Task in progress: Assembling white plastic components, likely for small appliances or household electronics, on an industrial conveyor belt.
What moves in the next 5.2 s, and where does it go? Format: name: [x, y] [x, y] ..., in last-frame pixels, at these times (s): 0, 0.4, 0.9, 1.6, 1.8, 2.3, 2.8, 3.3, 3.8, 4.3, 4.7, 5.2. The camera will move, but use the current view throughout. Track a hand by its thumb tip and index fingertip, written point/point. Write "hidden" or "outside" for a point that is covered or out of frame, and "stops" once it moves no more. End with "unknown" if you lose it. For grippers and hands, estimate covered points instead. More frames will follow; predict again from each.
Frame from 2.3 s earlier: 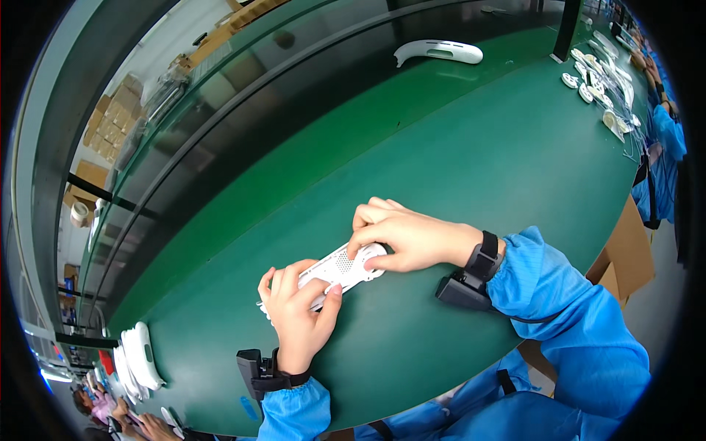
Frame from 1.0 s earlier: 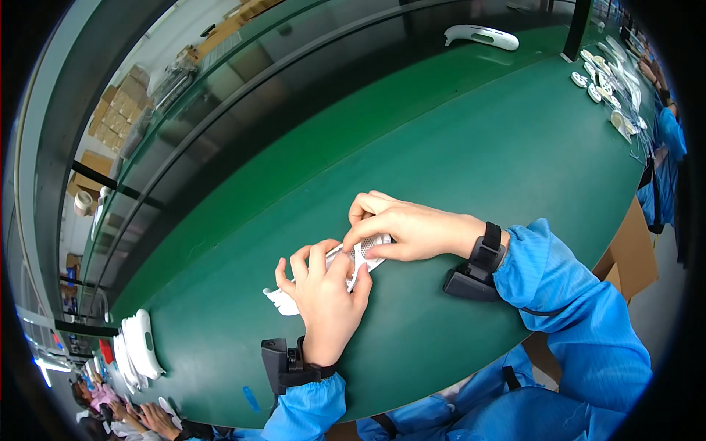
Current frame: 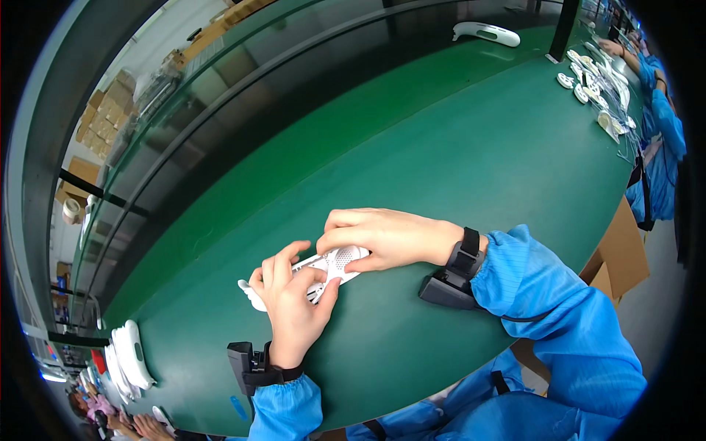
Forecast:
white curved perforated plastic housing: [312, 272] [311, 272] [315, 269] [310, 274] [313, 272] [314, 269] [317, 268] [316, 273] [296, 153] [453, 61] stops
left hand: [333, 282]/[320, 282] [337, 284]/[325, 287] [336, 277]/[323, 283] [338, 281]/[324, 287] [337, 283]/[322, 283] [334, 277]/[312, 249] [330, 273]/[320, 253] [330, 282]/[315, 243] [252, 295]/[237, 280] [270, 295]/[254, 280] [421, 267]/[409, 236] [558, 228]/[548, 194]
right hand: [352, 271]/[330, 253] [351, 264]/[335, 256] [357, 269]/[341, 256] [355, 274]/[340, 261] [357, 272]/[340, 257] [352, 273]/[326, 253] [348, 266]/[330, 243] [341, 258]/[347, 247] [321, 150]/[324, 145] [375, 137]/[370, 104] [634, 232]/[633, 227] [505, 285]/[511, 291]

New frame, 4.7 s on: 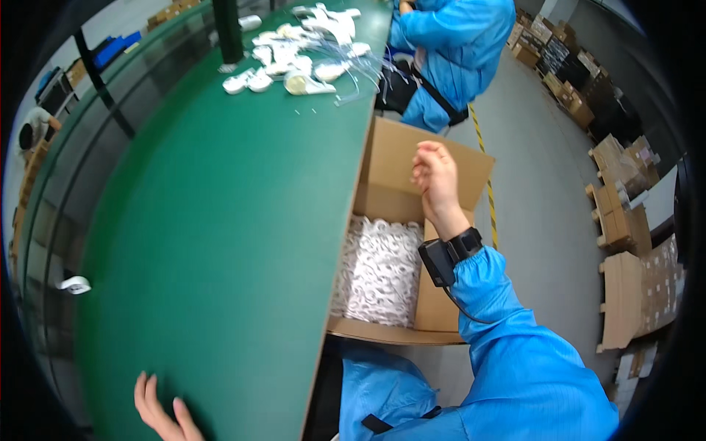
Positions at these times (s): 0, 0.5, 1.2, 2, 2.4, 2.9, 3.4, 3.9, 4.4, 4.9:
bunch of white plastic ring brackets: hidden hidden hidden hidden [379, 245] [423, 154] [141, 295] [153, 320] stops
white plastic ring bracket: hidden hidden hidden hidden hidden hidden hidden [102, 251] [139, 237] [160, 195]
white plastic ring bracket: hidden hidden hidden hidden hidden hidden [92, 258] [61, 261] stops
left hand: [176, 398]/[151, 379] [268, 268]/[240, 236] [280, 261]/[242, 234] [273, 271]/[251, 236] [266, 267]/[248, 235] [178, 378]/[160, 360] [201, 404]/[182, 389] [161, 382]/[132, 366] [196, 356]/[166, 327] [184, 353]/[145, 322]
right hand: [421, 150]/[417, 146] [355, 281]/[369, 278] [322, 283]/[343, 281] [323, 294]/[330, 291] [383, 249]/[378, 246] [440, 145]/[411, 136] [154, 283]/[156, 259] [133, 289]/[126, 248] [130, 233]/[124, 232] [137, 207]/[135, 197]

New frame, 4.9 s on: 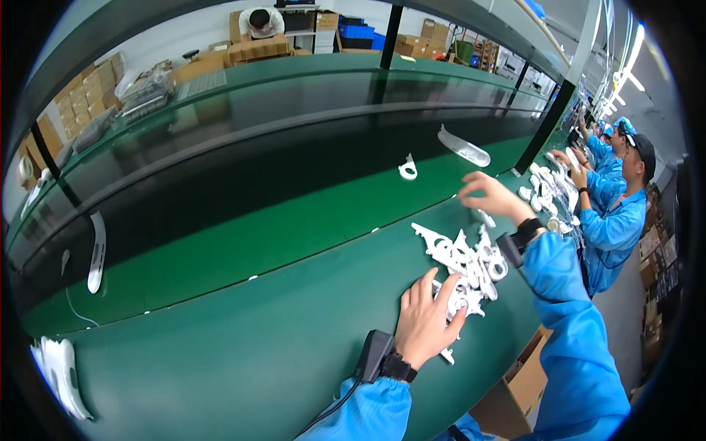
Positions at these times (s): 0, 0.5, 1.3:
left hand: [462, 309]/[454, 274] [455, 314]/[450, 283] [420, 318]/[424, 293]
right hand: [464, 209]/[460, 200] [408, 182]/[410, 180] [530, 271]/[531, 263]

